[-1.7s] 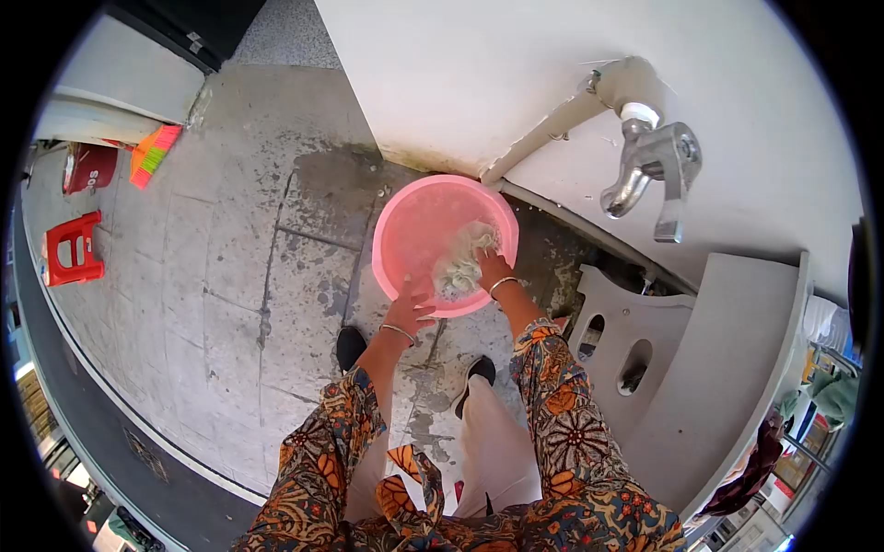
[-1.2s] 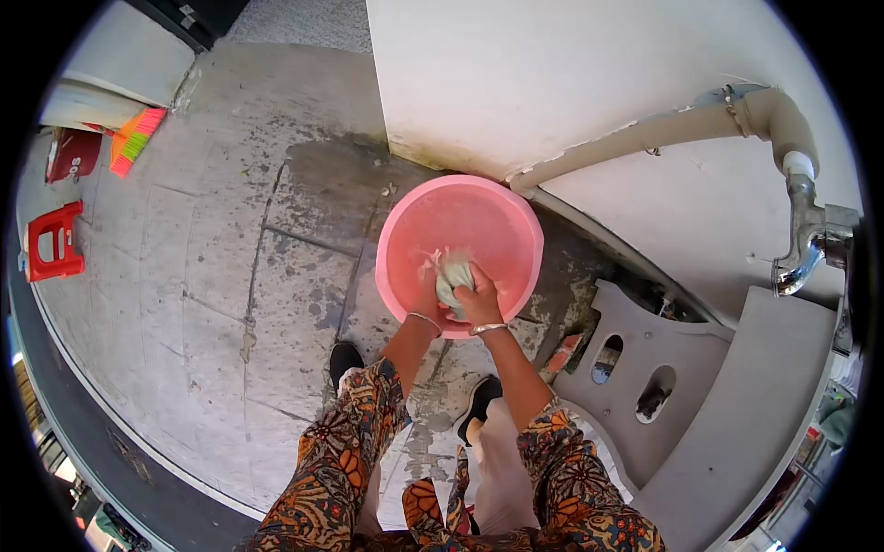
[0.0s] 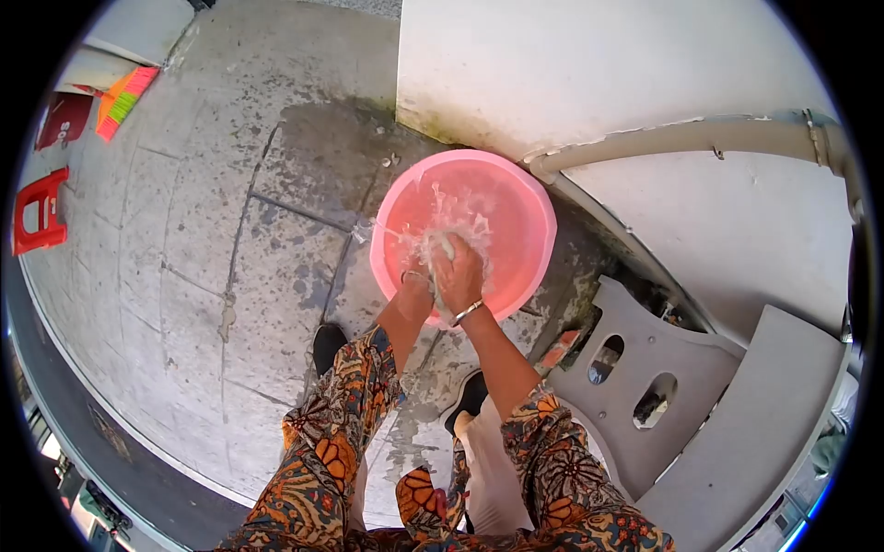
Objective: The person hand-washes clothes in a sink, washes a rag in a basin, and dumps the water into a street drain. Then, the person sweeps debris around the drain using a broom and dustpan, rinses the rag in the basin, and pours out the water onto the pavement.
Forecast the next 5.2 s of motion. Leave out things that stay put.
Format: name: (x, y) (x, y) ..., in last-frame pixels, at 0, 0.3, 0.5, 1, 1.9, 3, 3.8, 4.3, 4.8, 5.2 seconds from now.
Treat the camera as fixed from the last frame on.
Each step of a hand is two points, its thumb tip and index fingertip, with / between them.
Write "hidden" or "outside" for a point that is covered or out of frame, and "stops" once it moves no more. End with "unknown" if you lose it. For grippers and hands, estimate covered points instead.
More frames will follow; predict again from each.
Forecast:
pink plastic basin: (463, 237) (463, 237) (463, 237) (463, 237) (463, 237) (410, 420) hidden hidden hidden (105, 519)
pale green rag: (442, 259) (457, 244) (446, 243) (490, 302) (469, 282) (239, 429) (129, 549) (116, 542) outside outside
left hand: (421, 239)/(440, 240) (409, 232)/(423, 242) (429, 235)/(446, 259) (479, 296)/(504, 286) (472, 302)/(457, 298) (267, 472)/(274, 463) unknown
right hand: (435, 247)/(444, 235) (487, 231)/(502, 231) (450, 253)/(460, 238) (514, 252)/(480, 250) (467, 253)/(477, 245) (562, 408)/(567, 387) unknown

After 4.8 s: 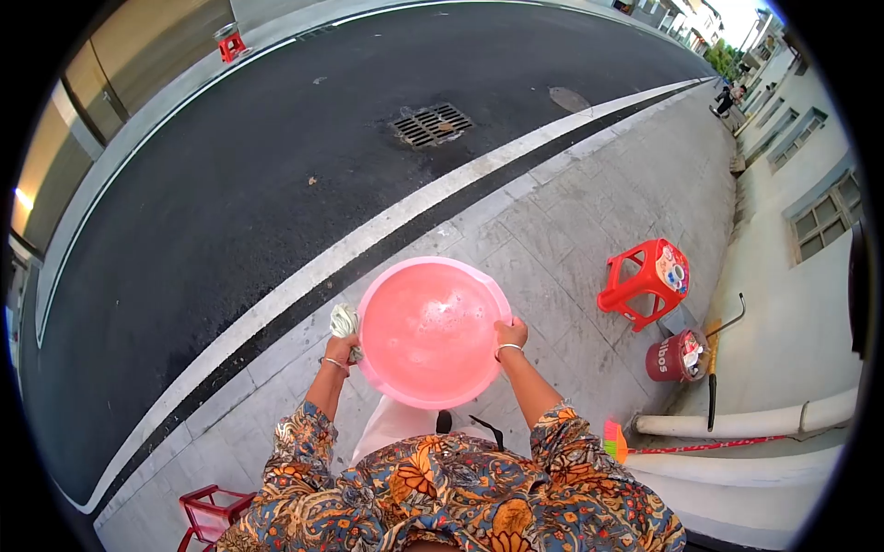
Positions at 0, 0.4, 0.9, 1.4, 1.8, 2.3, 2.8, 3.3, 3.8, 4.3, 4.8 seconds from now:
pink plastic basin: (434, 333) (398, 244) (418, 154) (440, 114) (435, 113) (420, 141) (403, 119) (426, 122) (458, 148) (475, 82) (503, 49)
pale green rag: (344, 323) (322, 246) (367, 147) (397, 107) (393, 112) (374, 138) (364, 94) (384, 115) (416, 132) (403, 155) (376, 220)
left hand: (359, 340)/(358, 329) (335, 255)/(333, 249) (377, 149)/(375, 152) (406, 109)/(405, 112) (402, 116)/(398, 117) (384, 141)/(378, 144) (370, 98)/(368, 102) (394, 119)/(389, 120) (422, 135)/(421, 138) (411, 156)/(409, 161) (386, 217)/(387, 223)
right hand: (496, 323)/(502, 324) (448, 235)/(452, 237) (451, 154)/(454, 156) (468, 110)/(472, 112) (465, 111)/(469, 112) (449, 145)/(453, 147) (429, 129)/(429, 133) (451, 127)/(452, 129) (492, 159)/(490, 161) (481, 61)/(484, 60) (485, 34)/(489, 29)

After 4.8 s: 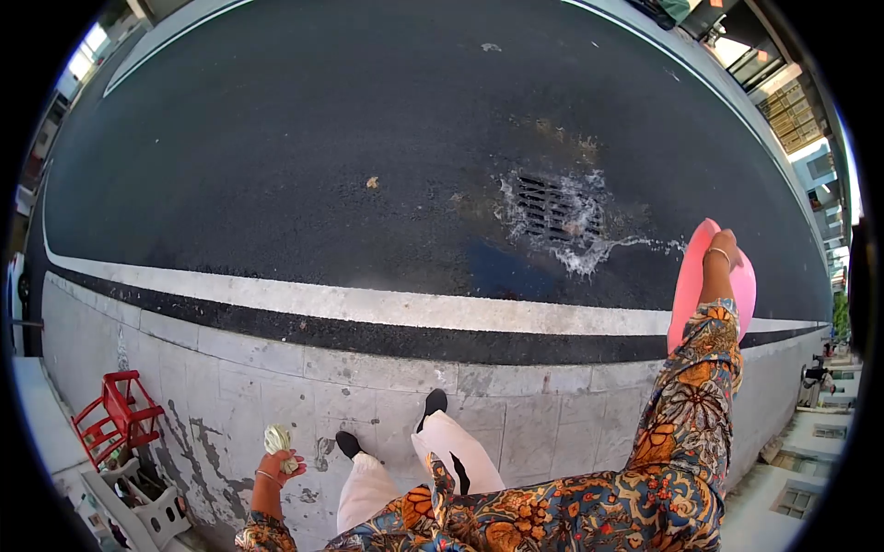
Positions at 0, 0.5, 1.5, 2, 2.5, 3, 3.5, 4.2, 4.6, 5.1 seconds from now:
pink plastic basin: (711, 290) (486, 317) (119, 332) (124, 499) outside outside outside outside stops
pale green rag: (279, 443) (209, 496) outside outside outside outside outside outside outside outside
left hand: (288, 454)/(291, 452) (215, 502)/(221, 498) outside outside outside outside outside outside stops
right hand: (717, 242)/(730, 239) (447, 345)/(458, 342) (112, 304)/(110, 285) (114, 471)/(111, 466) (150, 536)/(149, 533) (163, 546)/(159, 540) (196, 551)/(194, 550) (203, 547)/(201, 544) (204, 543)/(204, 540) (186, 539)/(189, 538)

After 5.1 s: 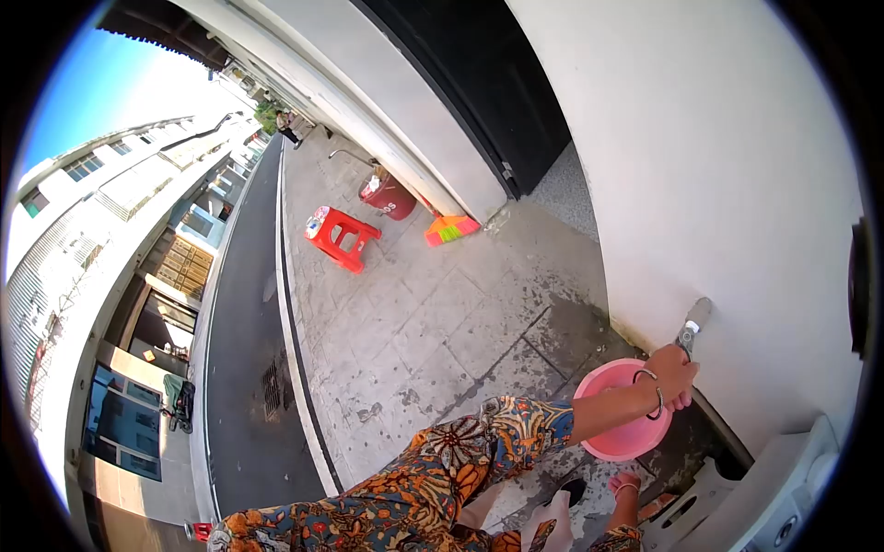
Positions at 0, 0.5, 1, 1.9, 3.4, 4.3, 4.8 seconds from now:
pale green rag: (599, 402) (577, 397) (545, 388) hidden hidden hidden hidden
pink, orange and green broom with red handle: (450, 229) (450, 229) (450, 229) (450, 229) (429, 237) (300, 334) (259, 359)
left hand: (695, 365)/(685, 386) (620, 394)/(614, 404) (349, 378)/(357, 385) (352, 362)/(354, 361) (312, 298)/(317, 301) (257, 345)/(260, 347) (269, 335)/(274, 336)
right hand: (621, 475)/(622, 470) (591, 475)/(590, 471) (519, 382)/(516, 384) (380, 183)/(382, 184) (375, 152)/(376, 151) (257, 257)/(257, 255) (236, 300)/(236, 299)

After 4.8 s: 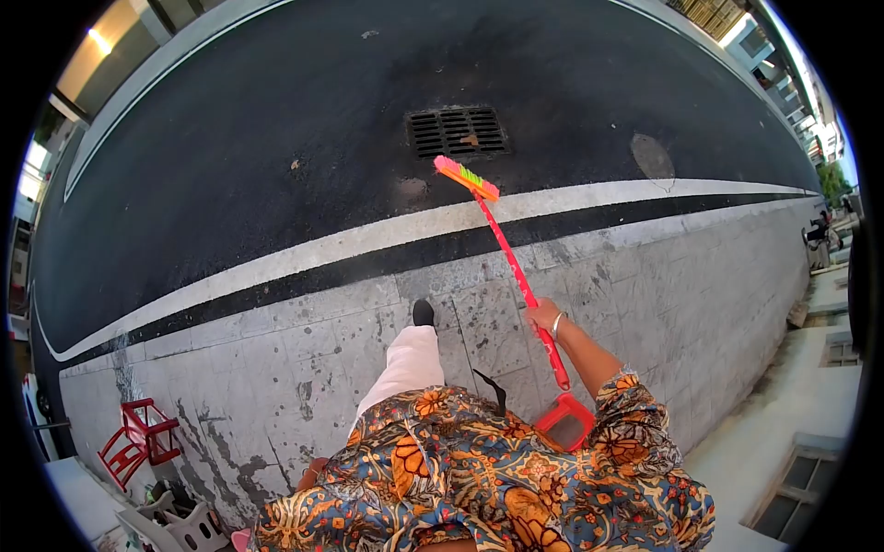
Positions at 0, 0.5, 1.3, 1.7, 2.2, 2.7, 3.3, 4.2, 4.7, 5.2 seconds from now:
pink, orange and green broom with red handle: (467, 178) (453, 153) (454, 133) (459, 124) (490, 123) (442, 137) (450, 132) (472, 130) (483, 126) (444, 101)
left hand: (330, 458)/(333, 458) (317, 334)/(320, 339) (397, 265)/(396, 273) (405, 266)/(405, 273) (412, 277)/(412, 287) (411, 261)/(411, 268) (414, 254)/(415, 259) (402, 265)/(402, 271) (388, 276)/(390, 281) (387, 280)/(389, 285)
right hand: (525, 315)/(528, 316) (512, 195)/(517, 200) (539, 135)/(540, 141) (545, 122)/(547, 127) (544, 130)/(544, 132) (532, 137)/(531, 138) (515, 135)/(516, 137) (513, 151)/(516, 150) (539, 124)/(539, 129) (495, 98)/(498, 99)

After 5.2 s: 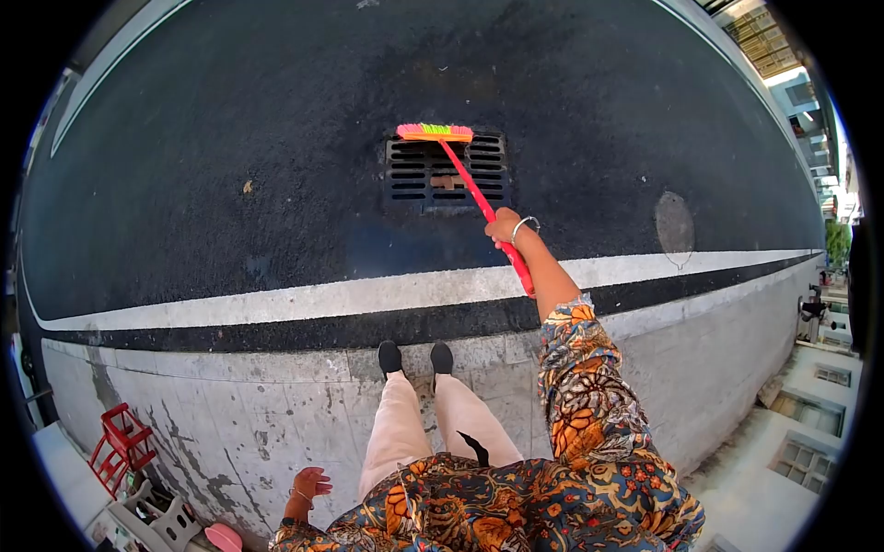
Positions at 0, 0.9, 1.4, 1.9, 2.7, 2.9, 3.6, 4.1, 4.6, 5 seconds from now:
pink, orange and green broom with red handle: (434, 132) (475, 171) (465, 175) (477, 177) (491, 177) (486, 185) (452, 185) (472, 178) (446, 192) (473, 191)
brown dry leaf: (445, 181) (445, 181) (445, 181) (445, 181) (445, 181) (445, 181) (414, 192) stops
right hand: (489, 230)/(494, 231) (558, 305)/(562, 308) (557, 293)/(556, 294) (516, 292)/(517, 290) (546, 290)/(545, 296) (504, 296)/(507, 294) (505, 301)/(506, 296) (515, 291)/(515, 285) (502, 294)/(507, 292) (503, 295)/(503, 298)

